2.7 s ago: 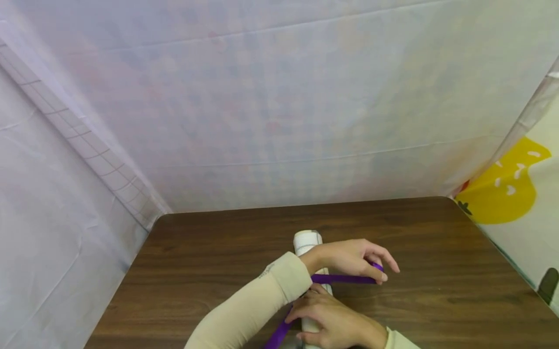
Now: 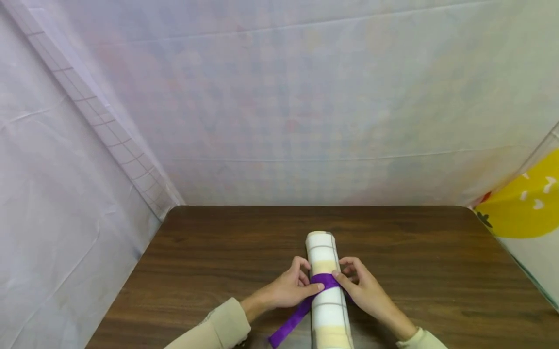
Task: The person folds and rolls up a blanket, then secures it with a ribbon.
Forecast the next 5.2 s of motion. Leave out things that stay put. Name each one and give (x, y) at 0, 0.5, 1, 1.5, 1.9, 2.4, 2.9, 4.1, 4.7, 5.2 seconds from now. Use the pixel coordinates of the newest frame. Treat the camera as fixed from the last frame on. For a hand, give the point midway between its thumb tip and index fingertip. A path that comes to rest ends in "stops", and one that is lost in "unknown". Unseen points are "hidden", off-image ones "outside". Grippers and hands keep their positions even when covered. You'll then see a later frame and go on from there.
purple ribbon: (324, 281) (324, 283) (327, 284) (327, 284) (329, 284) (332, 285) stops
right hand: (342, 265) (342, 272) (344, 281) (348, 283) (347, 282) (344, 282) (346, 288) stops

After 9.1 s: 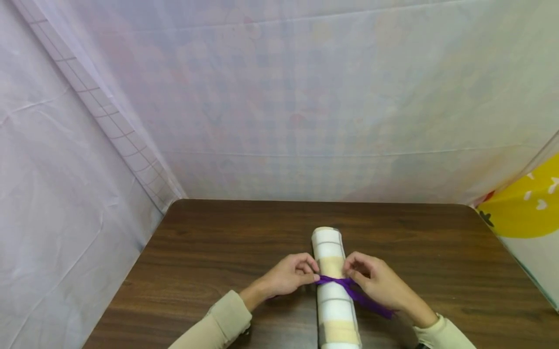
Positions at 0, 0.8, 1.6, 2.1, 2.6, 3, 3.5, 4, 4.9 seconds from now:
left hand: (326, 273) (325, 272) (326, 274) (325, 274) (320, 270) (319, 270) (318, 270) (316, 273) (315, 280)
right hand: (351, 271) (366, 273) (377, 266) (374, 265) (368, 266) (372, 269) (377, 273) (380, 281) (372, 279)

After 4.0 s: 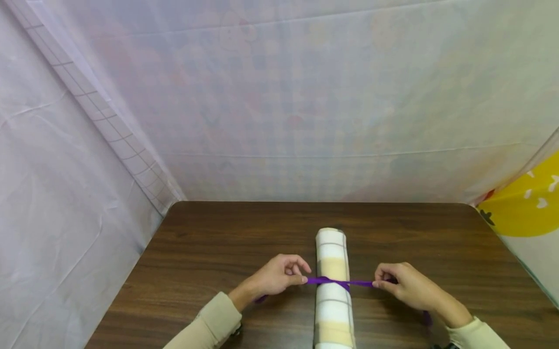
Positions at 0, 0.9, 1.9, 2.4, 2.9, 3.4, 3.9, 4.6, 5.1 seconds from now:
left hand: (316, 274) (315, 281) (326, 276) (331, 273) stops
right hand: (380, 281) (373, 279) (371, 284) (377, 282) (385, 264) (366, 248) (341, 235) (316, 234) unknown

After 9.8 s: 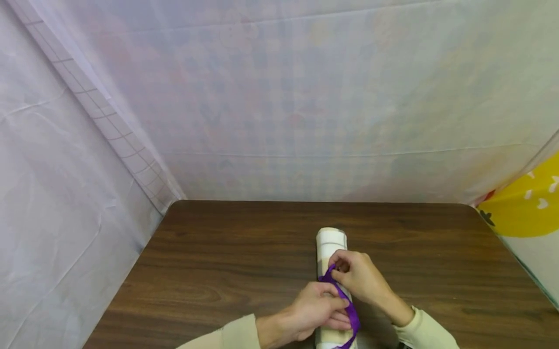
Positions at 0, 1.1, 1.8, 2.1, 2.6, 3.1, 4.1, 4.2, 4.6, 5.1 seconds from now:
left hand: (355, 300) (345, 290) (335, 263) (336, 262) (333, 260) (333, 263) (332, 268) unknown
right hand: (337, 269) (336, 270) (336, 264) (335, 265) (336, 269) (336, 284) (354, 284) (353, 284) (355, 284) (349, 274)

